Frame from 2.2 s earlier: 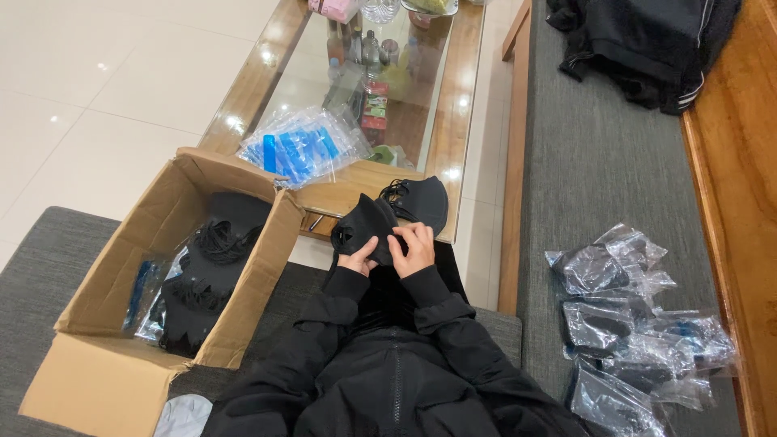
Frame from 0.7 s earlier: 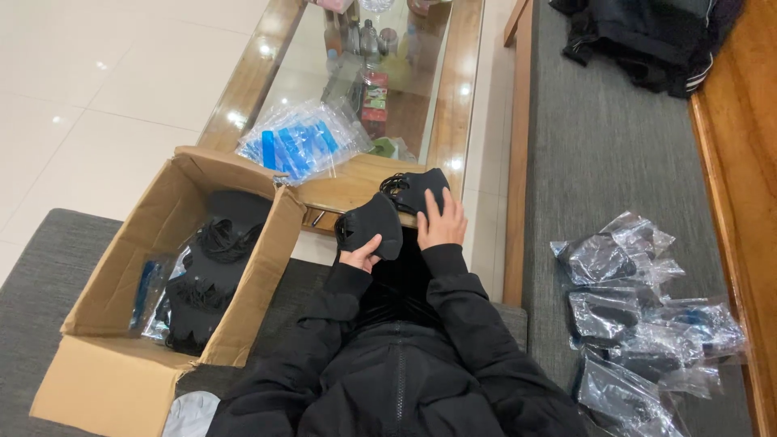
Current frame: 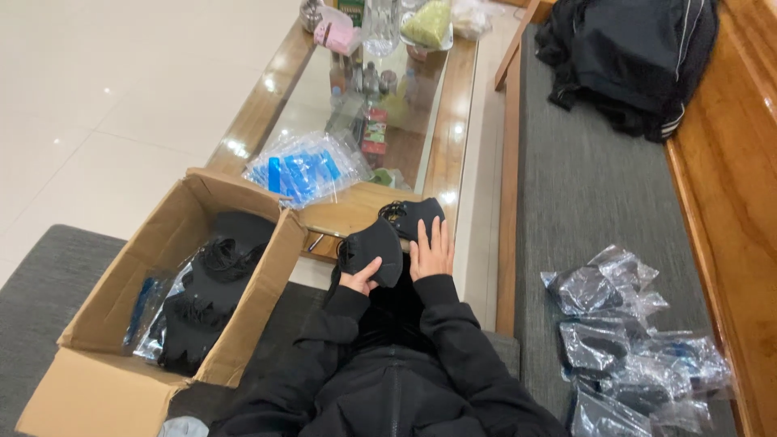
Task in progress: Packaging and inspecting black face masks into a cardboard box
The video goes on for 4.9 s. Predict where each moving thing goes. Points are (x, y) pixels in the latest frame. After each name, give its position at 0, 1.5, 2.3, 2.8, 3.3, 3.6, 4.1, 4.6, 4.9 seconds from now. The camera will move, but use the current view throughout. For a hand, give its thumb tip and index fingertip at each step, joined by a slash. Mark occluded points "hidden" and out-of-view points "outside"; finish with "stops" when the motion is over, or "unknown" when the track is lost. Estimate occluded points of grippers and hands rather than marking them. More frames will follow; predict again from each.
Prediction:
stack of black face masks: (373, 252) (368, 263) (363, 260) (362, 254) (366, 256) (369, 257) (369, 259) (372, 263) (377, 268)
black face mask: hidden hidden (377, 235) (413, 220) (414, 222) (414, 224) stops
left hand: (383, 253)/(364, 243) (394, 267)/(376, 257) (379, 259)/(366, 252) (375, 263)/(358, 254) (380, 265)/(365, 253) (378, 264)/(365, 253) (385, 264)/(366, 253) (391, 268)/(371, 256) (398, 277)/(383, 268)
right hand: (411, 242)/(419, 219) (387, 256)/(392, 250) (396, 248)/(401, 241) (429, 235)/(431, 234) (422, 242)/(430, 227) (422, 245)/(424, 234) (391, 254)/(403, 232) (393, 260)/(405, 232) (396, 252)/(398, 231)

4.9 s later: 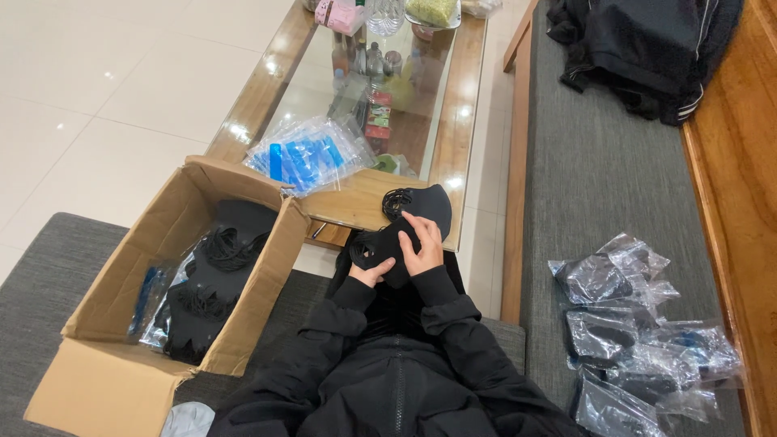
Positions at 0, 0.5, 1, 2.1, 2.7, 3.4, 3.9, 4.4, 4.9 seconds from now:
stack of black face masks: (381, 249) (375, 252) (366, 245) (370, 240) (371, 243) (378, 247) (381, 252) (374, 258) (367, 251)
black face mask: hidden hidden (372, 234) (420, 206) (418, 207) (424, 215) stops
left hand: (402, 258)/(388, 249) (399, 257)/(387, 247) (386, 246)/(370, 235) (385, 248)/(371, 237) (386, 251)/(367, 239) (393, 253)/(375, 238) (393, 264)/(372, 249) (400, 266)/(385, 253) (386, 254)/(369, 242)
right hand: (401, 232)/(403, 212) (394, 235)/(399, 232) (388, 247)/(387, 237) (436, 221)/(451, 215) (419, 226)/(425, 207) (389, 252)/(403, 219) (396, 247)/(409, 215) (398, 240)/(397, 239) (388, 252)/(391, 242)

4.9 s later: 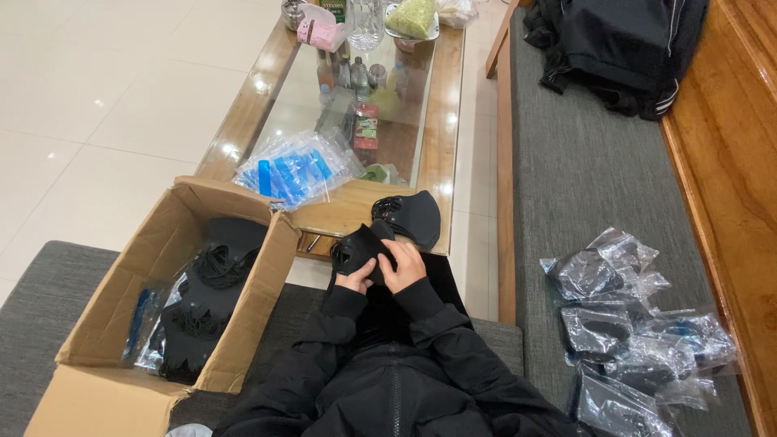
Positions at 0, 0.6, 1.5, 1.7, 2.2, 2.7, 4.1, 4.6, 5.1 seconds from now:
black face mask: hidden (374, 224) (407, 206) (409, 209) (409, 210) (406, 217) (406, 217) (406, 217) hidden
black face mask: hidden hidden hidden hidden hidden hidden (362, 242) (359, 241) (405, 210)
right hand: (379, 253)/(381, 243) (390, 237)/(394, 228) (425, 219)/(437, 205) (428, 218)/(440, 208) (420, 223)/(428, 210) (385, 250)/(395, 221) (378, 254)/(382, 247) (380, 252)/(381, 243) (415, 224)/(421, 221)

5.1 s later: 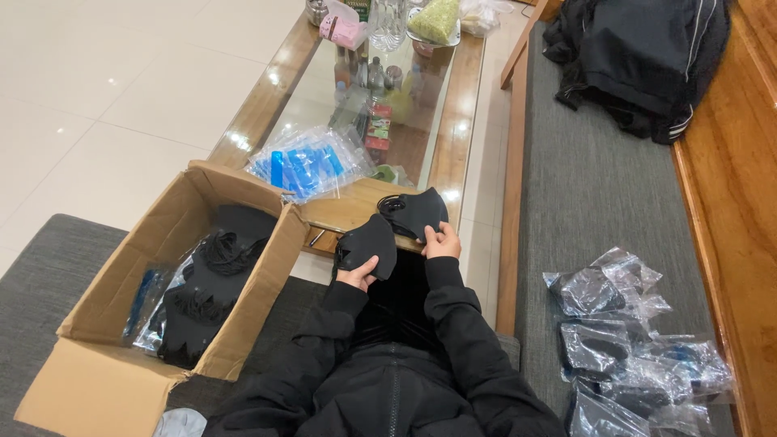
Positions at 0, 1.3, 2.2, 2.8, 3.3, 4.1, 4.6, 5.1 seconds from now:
stack of black face masks: (367, 246) (371, 248) (372, 252) (378, 259) (375, 263) (367, 256) (366, 249) (376, 263)
black face mask: hidden hidden hidden hidden hidden (375, 243) (414, 222) (421, 220)
left hand: (378, 256)/(362, 245) (384, 257)/(369, 243) (389, 260)/(368, 245) (396, 268)/(382, 253) (397, 272)/(385, 258) (387, 262)/(371, 247) (381, 259)/(364, 253) (380, 284)/(380, 264)
right hand: (425, 228)/(431, 225) (433, 230)/(447, 218) (390, 248)/(400, 226) (400, 245)/(405, 219) (399, 243)/(399, 241) (392, 248)/(394, 242) (428, 229)/(433, 226) (439, 229)/(447, 226)

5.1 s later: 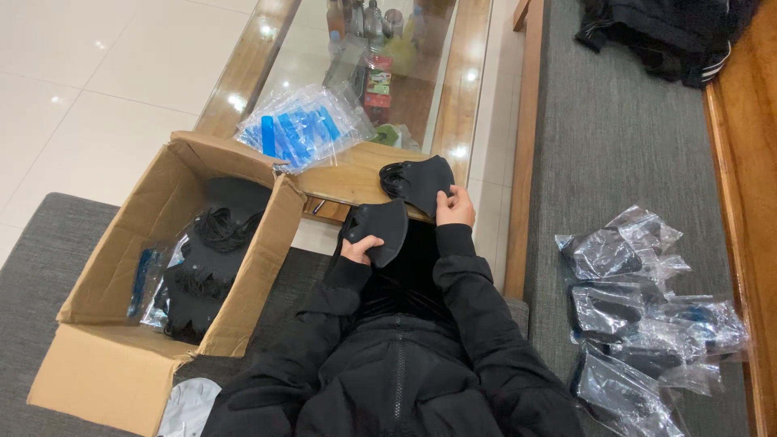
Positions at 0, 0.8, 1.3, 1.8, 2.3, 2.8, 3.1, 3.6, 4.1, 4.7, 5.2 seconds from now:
black face mask: hidden hidden hidden hidden hidden (376, 213) (380, 209) (422, 184) (422, 184) stops
left hand: (381, 252)/(379, 232) (385, 228)/(377, 217) (396, 232)/(373, 214) (398, 237)/(380, 220) (384, 226)/(369, 219) (392, 231)/(373, 220) (387, 226)/(375, 219) (383, 226)/(371, 216) (385, 229)/(371, 218) (389, 228)/(376, 219) (397, 238)/(389, 226)
right hand: (442, 192)/(450, 189) (386, 218)/(399, 193) (390, 215)/(397, 186) (396, 212)/(396, 204) (380, 229)/(381, 219) (399, 221)/(398, 216) (404, 208)/(404, 201) (440, 198)/(446, 192) (439, 201)/(447, 188) (395, 217)/(408, 195) (400, 219)/(411, 187)

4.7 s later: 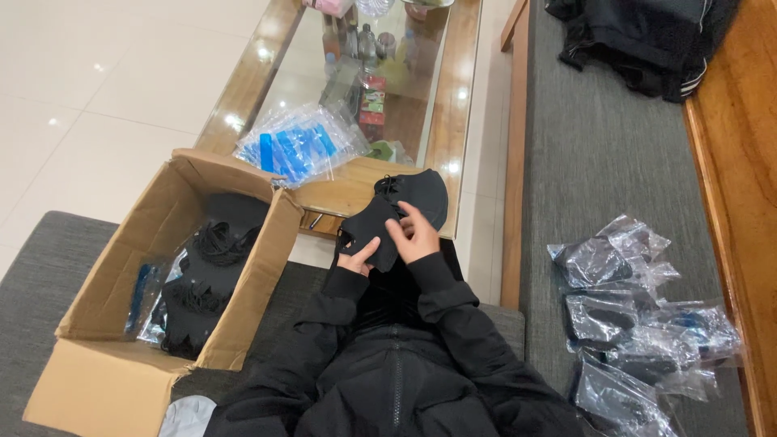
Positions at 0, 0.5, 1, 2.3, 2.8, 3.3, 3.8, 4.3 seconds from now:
black face mask: hidden hidden hidden (363, 222) (377, 211) (414, 194) stops
left hand: (382, 233)/(370, 226) (390, 243)/(383, 232) (393, 250)/(384, 244) (378, 236)/(367, 231) (382, 238)/(366, 229) (374, 237)/(359, 229) (377, 240)/(362, 230) (382, 238)/(372, 229)
right hand: (388, 222)/(400, 202) (392, 224)/(402, 193) (397, 217)/(394, 210) (380, 237)/(379, 229) (401, 216)/(404, 209) (432, 210)/(442, 201) (420, 216)/(427, 203) (388, 226)/(401, 203)

